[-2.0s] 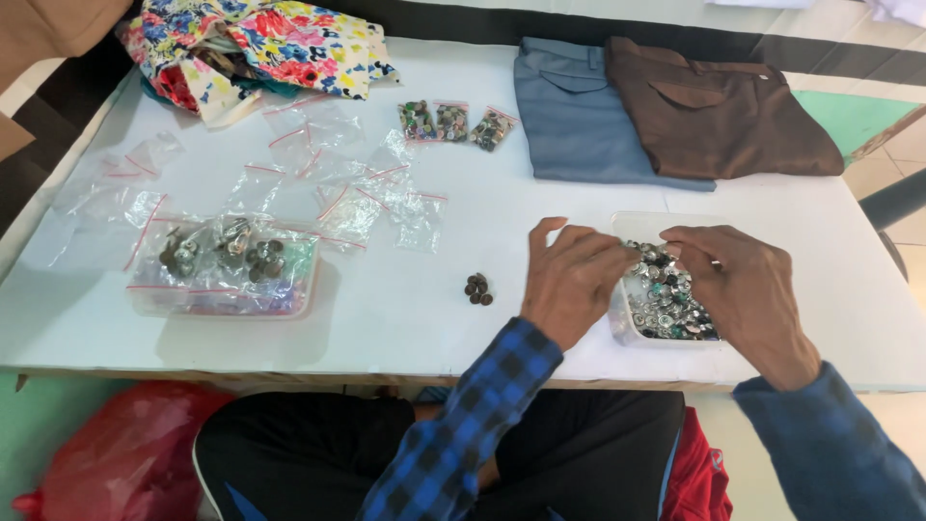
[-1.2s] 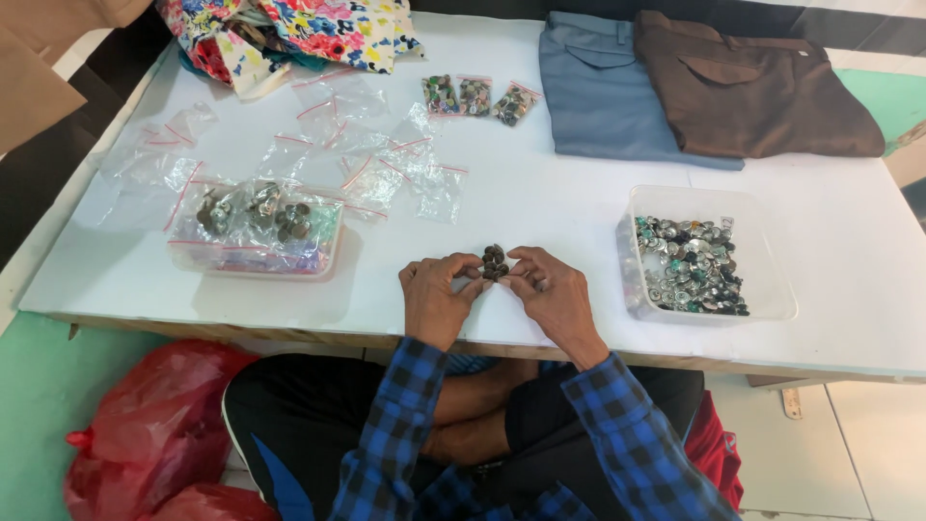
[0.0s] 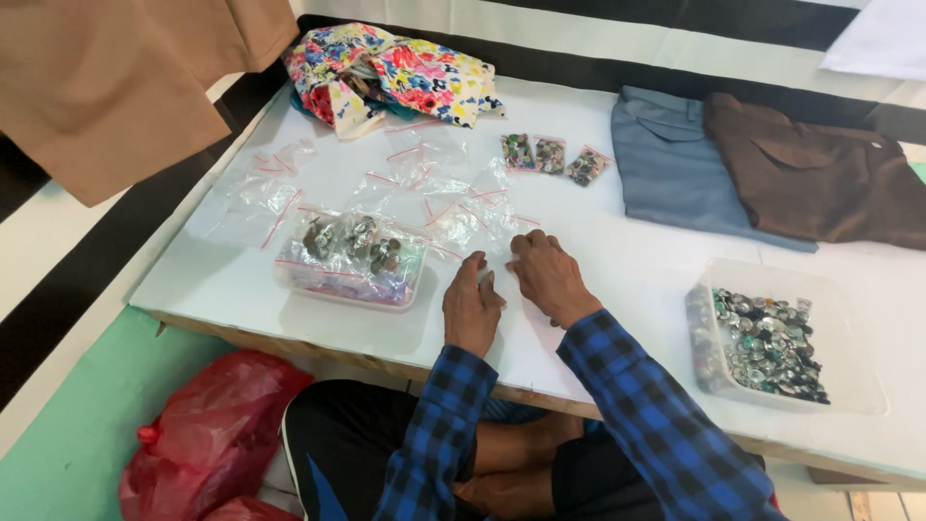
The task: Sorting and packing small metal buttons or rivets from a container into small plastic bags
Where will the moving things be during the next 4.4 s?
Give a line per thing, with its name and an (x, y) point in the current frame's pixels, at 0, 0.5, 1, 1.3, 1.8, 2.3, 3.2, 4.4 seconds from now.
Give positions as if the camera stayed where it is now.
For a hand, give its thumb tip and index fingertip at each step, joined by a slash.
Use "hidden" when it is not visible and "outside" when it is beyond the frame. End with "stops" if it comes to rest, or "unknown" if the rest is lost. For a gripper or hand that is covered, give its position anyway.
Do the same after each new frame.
small clear zip bag: (502, 237) (532, 225) (541, 245) (558, 237) (542, 261) (559, 251) (557, 267) (552, 291)
left hand: (488, 278)/(482, 257) (514, 275)/(487, 257) (520, 261)/(514, 245) (532, 247)/(529, 244) (567, 246)/(559, 247) (544, 247)/(551, 243) (545, 245)/(550, 237) (540, 281)/(542, 282)
right hand: (516, 266)/(515, 251) (559, 225)/(548, 217) (576, 235)/(563, 224) (597, 227)/(595, 209) (576, 263)/(568, 228) (587, 266)/(561, 249) (588, 282)/(576, 264) (574, 284)/(563, 290)

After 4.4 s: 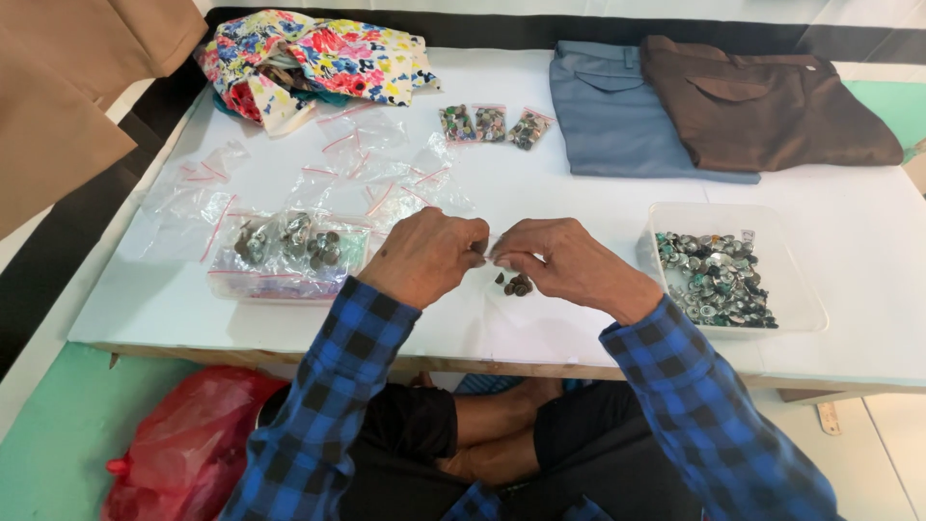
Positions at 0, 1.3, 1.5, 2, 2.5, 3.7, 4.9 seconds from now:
small clear zip bag: (480, 265) (473, 266) (475, 270) (462, 271) (463, 274) (463, 270) (455, 271)
bronze metal button: hidden (530, 264) (502, 245) (446, 287) hidden hidden hidden
bronze metal button: hidden (508, 264) (508, 264) (507, 265) (478, 237) hidden hidden
bronze metal button: hidden (513, 282) (513, 282) (513, 282) (513, 282) (505, 246) hidden
bronze metal button: (499, 279) (499, 279) (499, 279) (499, 279) (499, 279) (499, 279) (458, 279)
bronze metal button: hidden (507, 290) (507, 290) (507, 290) (507, 290) (507, 290) (459, 230)
left hand: (473, 257)/(474, 258) (459, 266)/(464, 250) (470, 270)/(474, 249) (449, 261)/(455, 248) (456, 266)/(460, 243) (455, 259)/(461, 238) (451, 257)/(456, 234)
right hand: (501, 255)/(492, 262) (538, 265)/(533, 258) (513, 248)/(505, 239) (521, 259)/(506, 253) (490, 240)/(475, 232) (512, 249)/(509, 241) (468, 241)/(460, 215)

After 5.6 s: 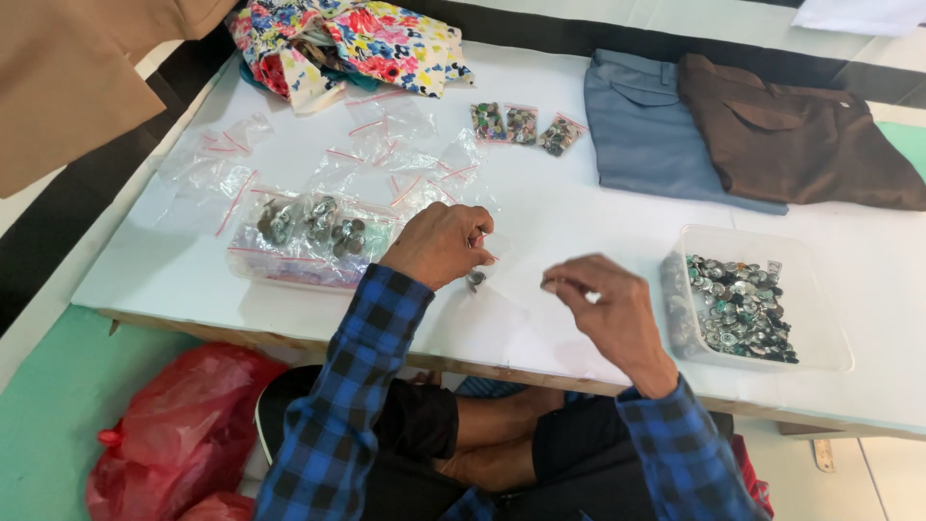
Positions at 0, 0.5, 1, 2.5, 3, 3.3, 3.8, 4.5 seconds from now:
small clear zip bag: (480, 269) (493, 257) (499, 261) (500, 241) (519, 238) (466, 247) (305, 226) (302, 237)
left hand: (484, 259)/(487, 236) (500, 250)/(495, 228) (507, 231)/(500, 223) (501, 264)/(481, 207) (502, 258)/(492, 239) (434, 276)/(403, 255) (282, 249)/(220, 236) (275, 248)/(253, 238)
right hand: (548, 286)/(541, 273) (499, 275)/(524, 197) (515, 241)/(512, 200) (526, 211)/(518, 212) (525, 213)/(517, 213) (449, 221)/(452, 217) (288, 201)/(289, 191) (266, 221)/(257, 208)

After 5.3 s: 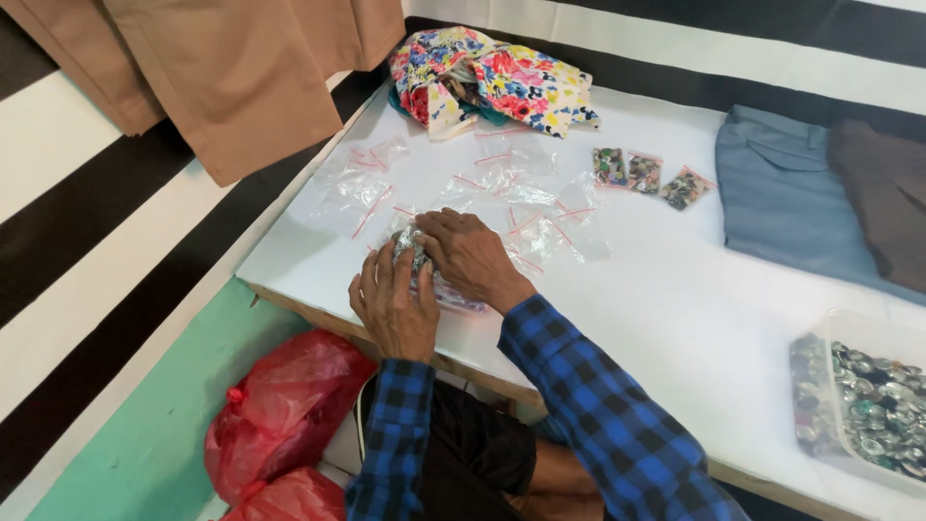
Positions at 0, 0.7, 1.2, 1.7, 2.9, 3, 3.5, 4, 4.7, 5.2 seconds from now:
small clear zip bag: (411, 247) (407, 245) (383, 252) stops
left hand: (426, 265)/(410, 250) (447, 257)/(424, 237) (691, 286)/(698, 277) (861, 401)/(872, 392) (844, 387)/(857, 393) (853, 385)/(877, 385) (846, 382)/(902, 374) (843, 381)/(897, 376) (839, 384)/(907, 372) (835, 383)/(895, 373)
right hand: (416, 240)/(407, 223) (446, 229)/(453, 211) (698, 270)/(707, 287) outside/(924, 417) outside outside outside outside outside outside

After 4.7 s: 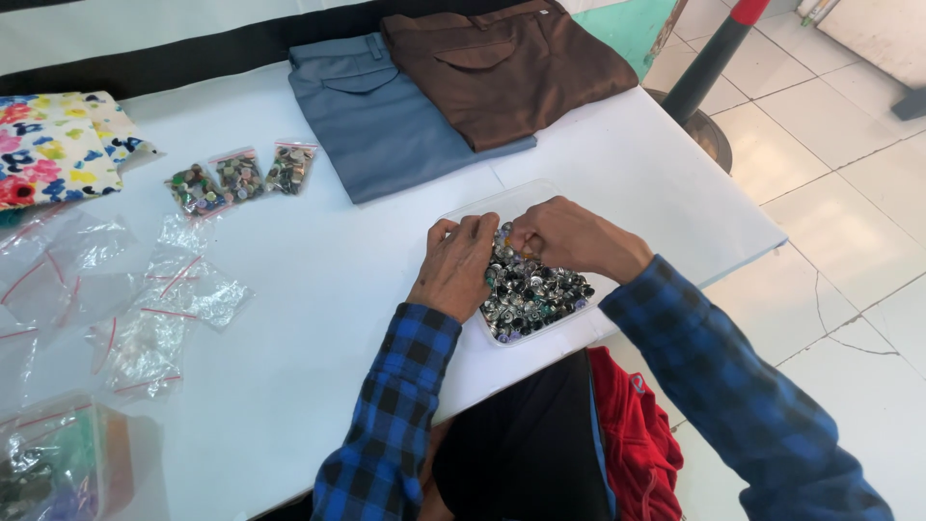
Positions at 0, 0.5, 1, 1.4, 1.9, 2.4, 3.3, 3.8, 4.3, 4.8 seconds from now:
left hand: (474, 274)/(495, 238) (472, 275)/(493, 241) (506, 270)/(497, 247) (505, 263)/(502, 255) (495, 262)/(497, 262) (493, 257)/(495, 252) (346, 302)/(340, 295) (320, 322)/(324, 312) (313, 321)/(324, 312) (310, 322)/(321, 309)
right hand: (525, 246)/(521, 256) (535, 250)/(526, 247) (511, 254)/(506, 258) (522, 245)/(513, 254) (525, 238)/(526, 243) (522, 233)/(520, 253) (348, 312)/(358, 299) (329, 325)/(330, 300) (332, 310)/(325, 309) (336, 307)/(322, 307)

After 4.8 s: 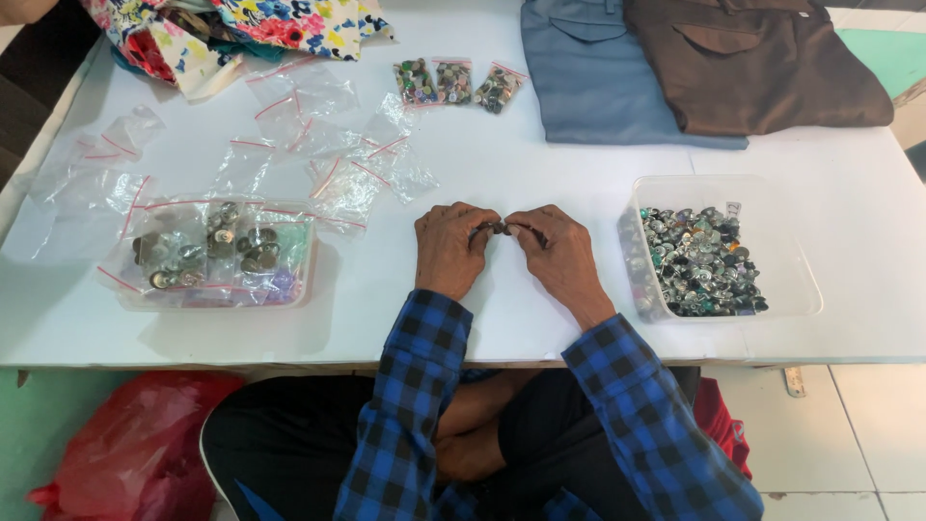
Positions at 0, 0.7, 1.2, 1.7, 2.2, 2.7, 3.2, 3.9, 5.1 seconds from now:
left hand: (485, 231)/(498, 223) (488, 233)/(496, 219) (496, 255)/(489, 214) (673, 252)/(700, 244) (681, 244)/(698, 227) (681, 238)/(702, 227) (696, 201)/(716, 189) (673, 231)/(705, 212) (655, 244)/(701, 217)
right hand: (518, 226)/(507, 221) (517, 227)/(509, 219) (540, 229)/(540, 203) (721, 241)/(703, 240) (746, 234)/(719, 230) (723, 251)/(701, 242) (722, 245)/(696, 235) (768, 234)/(719, 218) (790, 265)/(771, 271)

